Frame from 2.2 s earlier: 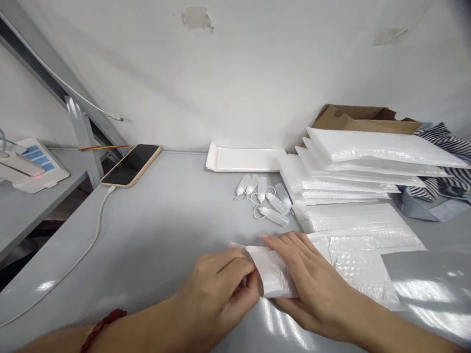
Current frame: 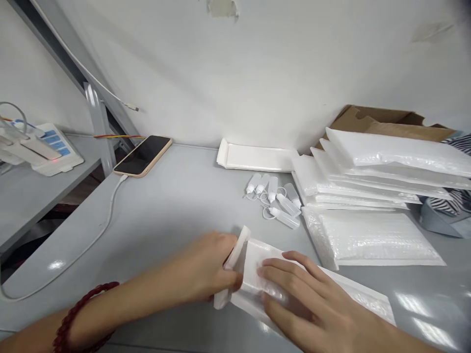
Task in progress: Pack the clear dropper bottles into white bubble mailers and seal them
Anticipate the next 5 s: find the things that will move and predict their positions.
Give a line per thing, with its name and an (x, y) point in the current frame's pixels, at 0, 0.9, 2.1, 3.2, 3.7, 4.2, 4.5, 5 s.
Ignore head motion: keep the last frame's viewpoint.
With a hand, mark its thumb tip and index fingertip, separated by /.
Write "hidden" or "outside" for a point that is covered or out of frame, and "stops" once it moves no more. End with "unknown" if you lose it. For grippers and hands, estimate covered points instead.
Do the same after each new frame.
white bubble mailer: (305, 292) (308, 308) (324, 296) (340, 314) (426, 309) (388, 235) (386, 227) (386, 227)
left hand: (241, 276)/(236, 277) (280, 259)/(281, 294) (257, 260)/(261, 271) (253, 267)/(277, 264) (304, 246)/(303, 261) (347, 226)/(352, 242) (306, 204)/(302, 210) (243, 167)/(242, 161)
right hand: (282, 299)/(266, 304) (291, 253)/(287, 267) (281, 290)/(268, 280) (289, 299)/(269, 241) unknown

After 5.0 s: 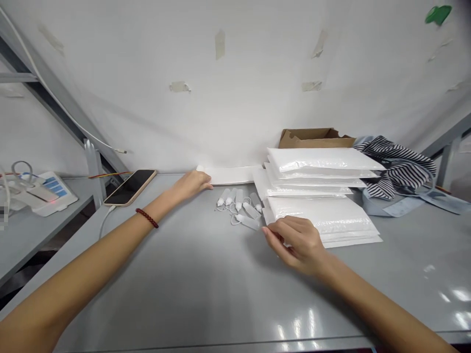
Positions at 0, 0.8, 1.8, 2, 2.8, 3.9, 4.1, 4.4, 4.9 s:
white bubble mailer: (230, 175) (228, 175) (259, 236) (269, 256) (241, 257) (264, 287) (267, 287) (269, 284) (264, 282)
clear dropper bottle: (224, 197) (224, 197) (224, 197) (224, 197) (224, 197) (224, 197) (224, 196) (219, 199) (227, 256)
right hand: (270, 228)/(273, 246) (268, 226)/(271, 242) (279, 228)/(275, 208) (253, 306)/(240, 238) (271, 339)/(243, 258) (248, 294)/(232, 243) (247, 295)/(234, 243) (248, 293)/(238, 238) (243, 295)/(239, 237)

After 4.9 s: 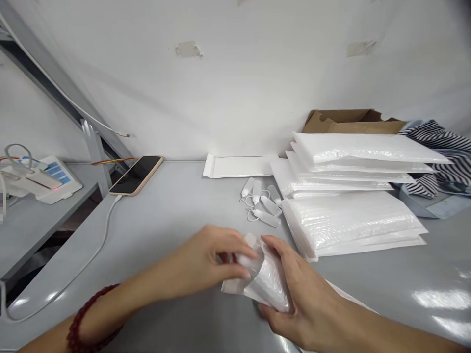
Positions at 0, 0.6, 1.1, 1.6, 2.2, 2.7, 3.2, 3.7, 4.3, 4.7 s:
white bubble mailer: (296, 296) (299, 297) (300, 302) (308, 303) (306, 298) (308, 301) (311, 318) (285, 286) (238, 278) (235, 282)
clear dropper bottle: (248, 186) (248, 185) (231, 237) hidden hidden hidden hidden hidden hidden hidden
clear dropper bottle: (257, 190) (257, 190) (257, 190) (257, 190) (243, 188) (254, 246) hidden hidden hidden hidden
left hand: (252, 278)/(261, 265) (251, 188)/(245, 187) (234, 241)/(234, 237) unknown
right hand: (267, 304)/(263, 241) (269, 307)/(261, 238) (271, 306)/(262, 237) (278, 304)/(274, 236) (277, 296)/(274, 231) (275, 286)/(276, 225) (272, 282)/(266, 235) (278, 217)/(279, 236) (243, 201)/(243, 211) (233, 216)/(231, 224)

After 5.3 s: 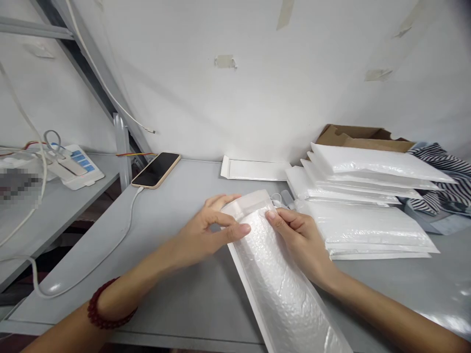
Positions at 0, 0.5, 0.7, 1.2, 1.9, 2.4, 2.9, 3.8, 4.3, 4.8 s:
white bubble mailer: (280, 279) (260, 279) (267, 274) (261, 273) (257, 281) (291, 267) (387, 216) (373, 219) stops
white bubble mailer: (255, 170) (255, 170) (255, 170) (255, 170) (255, 170) (255, 170) (255, 170) (259, 170) (232, 180) (270, 276)
left hand: (246, 219)/(246, 229) (253, 228)/(253, 227) (253, 227)/(253, 235) (247, 222)/(251, 223) (243, 222)/(240, 219) (247, 225)/(242, 213) (248, 231)/(245, 223) (233, 165)/(229, 165) (199, 179)/(199, 179) (233, 214)/(233, 211)
right hand: (269, 209)/(281, 234) (256, 229)/(261, 231) (263, 218)/(262, 219) (264, 215)/(261, 214) (274, 212)/(269, 211) (316, 196)/(316, 181) (361, 245)/(347, 230) (276, 263)/(265, 265) (288, 259)/(274, 264) (282, 249)/(263, 228)

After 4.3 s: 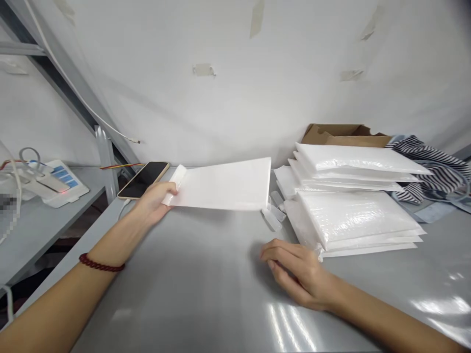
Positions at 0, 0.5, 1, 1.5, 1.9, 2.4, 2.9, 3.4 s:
white bubble mailer: (219, 186) (259, 281) (281, 291) (299, 283) (301, 279) (305, 285) (306, 281) (310, 280)
clear dropper bottle: (271, 220) (271, 220) (271, 220) (271, 220) (271, 220) (267, 204) (242, 236) hidden
left hand: (186, 188)/(186, 188) (220, 222)/(220, 218) (236, 249)/(239, 221) (244, 246)/(244, 259) (245, 222)/(250, 229) (264, 211)/(264, 209) (244, 241)/(249, 237) unknown
right hand: (275, 263)/(262, 270) (268, 254)/(250, 234) (277, 256)/(255, 242) (259, 314)/(254, 243) (275, 284)/(259, 239) (275, 286)/(258, 241) (276, 275)/(264, 234) (276, 279)/(263, 236)

